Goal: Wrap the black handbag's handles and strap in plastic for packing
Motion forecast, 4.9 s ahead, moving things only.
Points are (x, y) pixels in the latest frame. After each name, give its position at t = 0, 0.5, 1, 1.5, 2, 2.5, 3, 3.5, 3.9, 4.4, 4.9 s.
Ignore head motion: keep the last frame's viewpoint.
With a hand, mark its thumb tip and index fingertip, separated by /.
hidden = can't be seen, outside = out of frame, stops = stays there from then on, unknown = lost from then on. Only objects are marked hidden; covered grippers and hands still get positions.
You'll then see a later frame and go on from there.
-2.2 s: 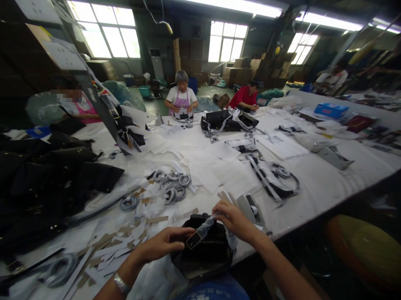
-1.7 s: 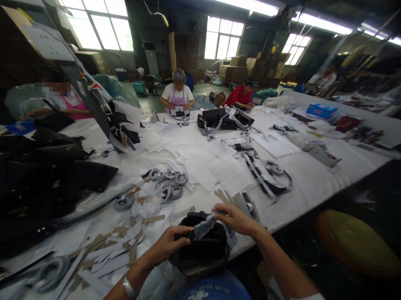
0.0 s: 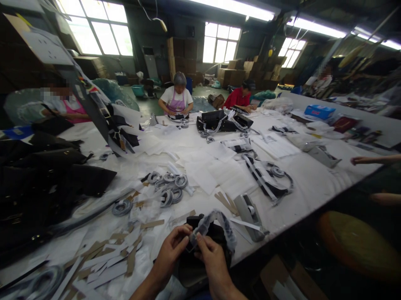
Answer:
black handbag: (206, 244) (207, 245) (207, 244) (208, 246) (207, 248) (206, 249) (209, 260) (209, 265) (214, 263) (208, 255) (209, 226)
left hand: (187, 236)/(190, 233) (190, 236)/(196, 230) (186, 227)/(192, 227) (188, 231)/(192, 229) (188, 235)/(190, 226) (184, 251)/(185, 244) (201, 238)/(202, 225) (199, 255)/(205, 250) (189, 258)/(188, 266) (186, 275)/(188, 264) (206, 228)/(209, 223)
right hand: (197, 234)/(190, 240) (181, 252)/(180, 242) (183, 244)/(181, 252) (182, 242)/(180, 254) (177, 264)/(178, 250) (182, 259)/(180, 251) (234, 233)/(229, 234) (240, 230)/(229, 228) (218, 241)/(210, 241) (240, 215)/(235, 210) (229, 191)/(219, 192)

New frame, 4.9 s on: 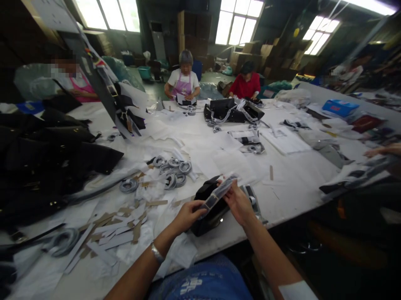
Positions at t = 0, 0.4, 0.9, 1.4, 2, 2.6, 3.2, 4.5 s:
black handbag: (212, 208) (204, 203) (200, 205) (199, 206) (199, 204) (197, 206) (199, 209) (200, 208)
left hand: (208, 210)/(211, 206) (188, 217)/(189, 210) (185, 211)/(187, 206) (192, 217)/(193, 213) (192, 216)/(194, 212) (191, 216)/(194, 213) (194, 224)/(194, 222) (193, 217)/(194, 214)
right hand: (235, 179)/(224, 179) (199, 217)/(203, 208) (197, 208)/(201, 211) (195, 215)/(197, 207) (197, 206)/(198, 209) (205, 196)/(200, 198) (195, 216)/(196, 208) (195, 216)/(201, 220)

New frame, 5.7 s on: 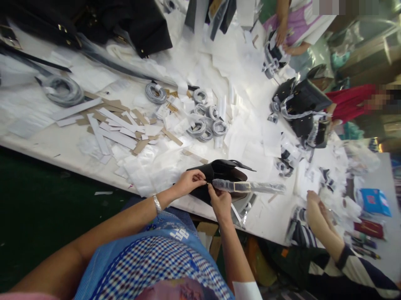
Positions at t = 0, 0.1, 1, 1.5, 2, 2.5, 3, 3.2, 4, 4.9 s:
black handbag: (218, 181) (218, 182) (229, 190) (231, 187) (232, 189) (233, 201) (234, 218) (237, 222) (237, 206) (235, 211)
clear plastic sleeve: hidden hidden hidden hidden (195, 168) (195, 184) (179, 231) (179, 231) (178, 225) (205, 227)
left hand: (207, 183)/(205, 180) (203, 185)/(202, 181) (204, 207)/(200, 210) (188, 182)/(188, 182) (201, 166)/(199, 166) (199, 185)/(195, 172) (184, 234)/(182, 215) (184, 235)/(181, 214) (191, 220)/(183, 195) (220, 220)/(216, 207)
right hand: (209, 184)/(208, 188) (209, 189)/(209, 188) (216, 215)/(211, 210) (204, 205)/(196, 208) (206, 210)/(197, 214) unknown

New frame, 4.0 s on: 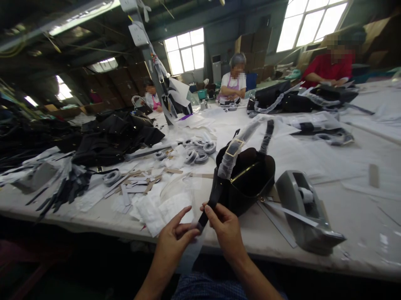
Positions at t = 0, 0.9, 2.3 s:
black handbag: (243, 178) (246, 185) (247, 195)
clear plastic sleeve: (190, 252) (219, 228) (230, 237)
left hand: (200, 229)/(188, 208) (226, 201)/(221, 194) (233, 226)/(233, 227)
right hand: (206, 207)/(202, 205) (253, 201)/(254, 203) (236, 221)/(237, 231)

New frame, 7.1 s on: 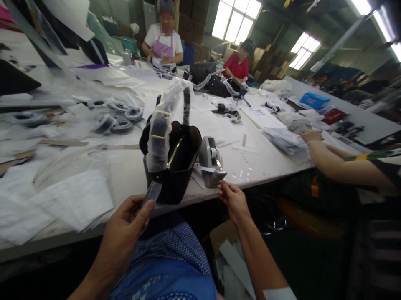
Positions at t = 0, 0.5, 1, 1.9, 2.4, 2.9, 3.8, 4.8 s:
black handbag: (171, 163) (168, 166) (168, 164) (169, 161) (167, 163) (166, 166) (115, 123) (161, 152)
clear plastic sleeve: (148, 205) (147, 203) (148, 204) (149, 205) (150, 209) (148, 203) (13, 133) hidden
piece of clear tape: (221, 182) (160, 204) (155, 201) (151, 201) (151, 205) (150, 199) hidden hidden
left hand: (156, 203)/(151, 202) (153, 203)/(152, 202) (152, 202)/(153, 204) (152, 203)/(152, 217) (152, 206)/(154, 215) (148, 201)/(153, 212) (57, 150)/(34, 121) (154, 184)/(150, 177)
right hand: (222, 182)/(220, 183) (162, 202)/(162, 210) (158, 198)/(155, 198) (155, 195)/(150, 196) (155, 196)/(144, 196) (170, 188)/(168, 183) outside (174, 160)/(174, 160)

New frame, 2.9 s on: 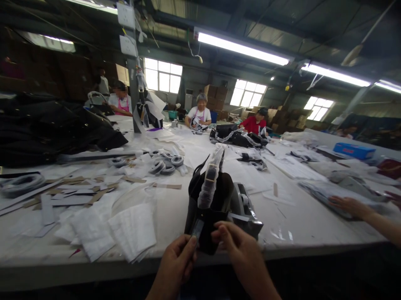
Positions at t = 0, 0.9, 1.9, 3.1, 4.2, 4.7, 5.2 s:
black handbag: (210, 204) (190, 170) (203, 192) (203, 190) (212, 191) stops
clear plastic sleeve: (195, 238) (146, 173) hidden hidden hidden hidden hidden
clear plastic sleeve: hidden hidden hidden (164, 192) (154, 264) (159, 268) (162, 266)
left hand: (197, 235)/(196, 250) (154, 184)/(150, 167) (193, 223)/(191, 215) (164, 188)/(165, 191) (163, 252)/(158, 240) (163, 248)/(160, 236) (167, 248)/(163, 236)
right hand: (219, 222)/(212, 221) (219, 110)/(219, 108) (217, 200)/(215, 200) (197, 210)/(200, 220) (196, 210)/(193, 209) stops

